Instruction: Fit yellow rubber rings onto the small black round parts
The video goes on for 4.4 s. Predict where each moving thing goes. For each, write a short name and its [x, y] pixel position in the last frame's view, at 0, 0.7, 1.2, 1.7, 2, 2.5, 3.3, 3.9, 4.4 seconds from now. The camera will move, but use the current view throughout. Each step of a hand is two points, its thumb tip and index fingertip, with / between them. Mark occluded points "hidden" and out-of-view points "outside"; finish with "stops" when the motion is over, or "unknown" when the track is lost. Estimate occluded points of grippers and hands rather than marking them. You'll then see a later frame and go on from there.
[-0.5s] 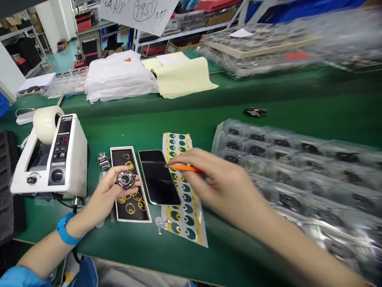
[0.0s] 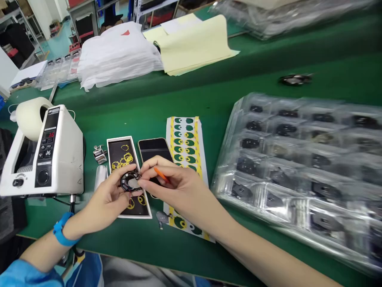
orange pointed stick: [161, 174] [152, 176] [145, 181] [144, 183] [143, 186] [162, 215] [158, 203] [156, 196] [159, 210]
black round part: [130, 181] [131, 182] [129, 182] [128, 182] [130, 184] [127, 185] [129, 186] [129, 184] [123, 193]
thin dark disc with tab: [134, 183] [132, 183] [130, 184] [129, 184] [128, 185] [127, 187] [130, 190] [129, 189] hidden
left hand: [134, 196]/[140, 167] [135, 197]/[141, 170] [132, 185]/[138, 173] [133, 182]/[137, 175] [129, 186]/[138, 181] [134, 185]/[120, 182] [142, 194]/[132, 184] [138, 187]/[126, 182] [131, 194]/[124, 191]
right hand: [140, 179]/[141, 189] [139, 177]/[139, 184] [138, 179]/[136, 186] [136, 180]/[135, 183] [139, 182]/[138, 189] [141, 204]/[129, 206] [140, 188]/[132, 190] [139, 185]/[136, 184] [137, 191]/[135, 200]

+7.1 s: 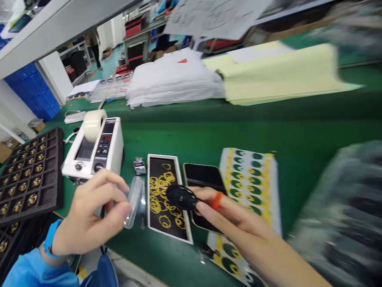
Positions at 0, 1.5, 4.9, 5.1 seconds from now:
orange pointed stick: [217, 200] [218, 198] [255, 203] [261, 204]
left hand: [129, 199]/[129, 212] [165, 188]/[158, 194] [45, 159]/[44, 162] [107, 220]/[107, 224]
right hand: [193, 202]/[185, 204] [201, 194]/[195, 210] [233, 195]/[217, 199] [239, 187]/[221, 201]

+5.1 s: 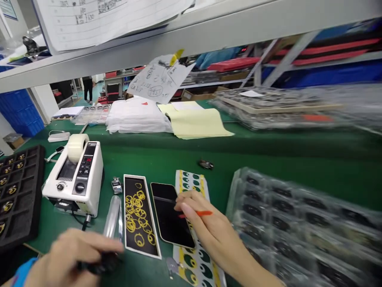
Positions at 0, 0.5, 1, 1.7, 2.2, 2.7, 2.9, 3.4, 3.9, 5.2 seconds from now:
orange pointed stick: [198, 214] [195, 221] [192, 235] [193, 232] [191, 247] [180, 255] [200, 250] [170, 251] [204, 243] [221, 238]
black round part: [103, 263] [133, 198] [138, 198] [140, 200] [142, 202] [139, 201] [144, 207] [141, 210] [139, 218] [138, 212]
yellow rubber ring: hidden [133, 198] [138, 198] [140, 200] [142, 201] [139, 201] [144, 207] [141, 211] [138, 216] [137, 211]
left hand: [88, 239]/[88, 242] [140, 196]/[134, 186] [141, 204]/[141, 189] unknown
right hand: [185, 200]/[177, 213] [180, 213]/[165, 213] [181, 231]/[166, 223] [176, 228]/[163, 226] [176, 239]/[157, 233] [174, 247]/[152, 236] [174, 234]/[160, 223] [163, 243]/[146, 230] [194, 233]/[174, 221] [215, 231]/[178, 220]

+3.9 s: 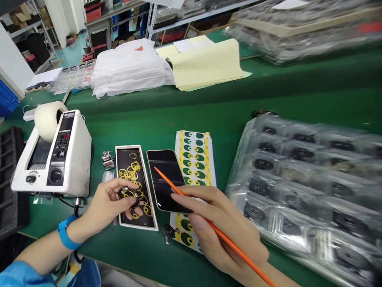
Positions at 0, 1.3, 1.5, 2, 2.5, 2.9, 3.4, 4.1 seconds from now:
orange pointed stick: [209, 223] [235, 219] [211, 216] [211, 220] [204, 213] [203, 211] [180, 207] [165, 207]
black round part: [130, 197] [129, 190] [131, 191] [134, 195] [134, 194] [133, 194] [138, 192] [145, 201]
yellow rubber ring: [129, 195] [128, 189] [131, 191] [133, 194] [133, 194] [132, 194] [138, 191] [146, 201]
left hand: [141, 199]/[136, 189] [137, 201]/[135, 180] [139, 207]/[139, 181] [139, 210]/[142, 182] [140, 213]/[142, 183] [141, 210]/[141, 181] [142, 202]/[143, 176] [145, 212]/[151, 183]
right hand: [195, 210]/[171, 201] [228, 211]/[176, 199] [173, 202]/[164, 207] [166, 202]/[152, 202] [160, 199]/[142, 195] [156, 198]/[141, 196] [167, 193]/[154, 198] [158, 197]/[155, 206]

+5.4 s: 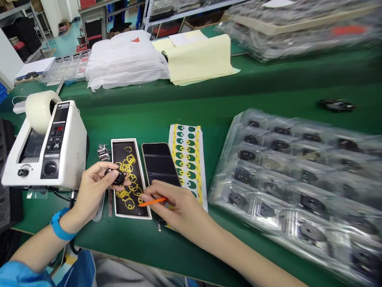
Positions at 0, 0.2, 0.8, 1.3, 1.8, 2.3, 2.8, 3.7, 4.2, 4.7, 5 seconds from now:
orange pointed stick: [152, 202] [159, 192] [203, 163] [353, 115] [205, 211] [237, 238] outside [214, 160] [151, 180] [165, 210] [192, 173]
black round part: [116, 177] [116, 178] [115, 177] [118, 178] [119, 178] [119, 177] [115, 173] [137, 179] [141, 184] [141, 179] [139, 173]
thin dark disc with tab: hidden hidden hidden hidden hidden hidden hidden [193, 165] [180, 166] [167, 166] [159, 167]
left hand: [123, 170]/[117, 169] [121, 169]/[118, 170] [119, 168]/[115, 166] [118, 168]/[120, 166] [121, 171]/[122, 168] [123, 171]/[121, 166] [116, 167]/[114, 162] [149, 179]/[146, 173] [148, 188]/[134, 199] [142, 183]/[131, 196] [137, 175]/[137, 158]
right hand: [144, 194]/[145, 204] [150, 191]/[140, 195] [208, 161]/[188, 156] [335, 112]/[349, 123] [227, 195]/[200, 191] [230, 213]/[202, 205] outside [197, 166]/[207, 174] [145, 187]/[153, 188] [161, 197]/[140, 183] [168, 165]/[160, 176]

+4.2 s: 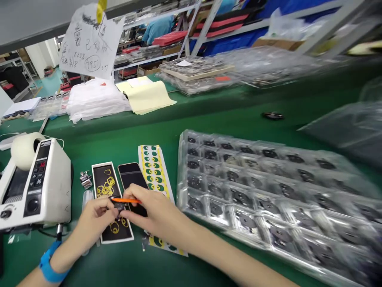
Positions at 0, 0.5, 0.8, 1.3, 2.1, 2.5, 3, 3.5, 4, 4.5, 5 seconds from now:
orange pointed stick: [127, 201] [136, 228] [150, 191] [144, 193] [145, 196] [139, 201] [135, 203] [133, 209] [136, 196] [135, 200] [134, 203]
black round part: [118, 206] [118, 202] [116, 196] [117, 199] [122, 202] [121, 203] [119, 204] [118, 204] [119, 205] [118, 202] [121, 208]
thin dark disc with tab: [144, 186] [134, 188] [128, 189] [123, 199] [123, 203] [121, 204] [120, 206] [118, 205] [120, 207] [119, 205] [122, 210]
left hand: [123, 209]/[114, 222] [118, 206]/[112, 220] [114, 199]/[114, 182] [119, 204]/[121, 185] [122, 209]/[126, 189] [124, 210]/[125, 196] [124, 212]/[124, 197] [122, 209]/[122, 198] [127, 205]/[122, 198] [124, 204]/[120, 205] [127, 211]/[122, 210]
right hand: [122, 209]/[129, 208] [130, 216]/[117, 206] [133, 187]/[130, 197] [125, 194]/[130, 207] [128, 199]/[129, 208] [127, 201]/[127, 210] [126, 203]/[125, 209] [127, 204]/[127, 208] [125, 202]/[133, 210] [122, 205]/[128, 209] [122, 210]/[133, 212]

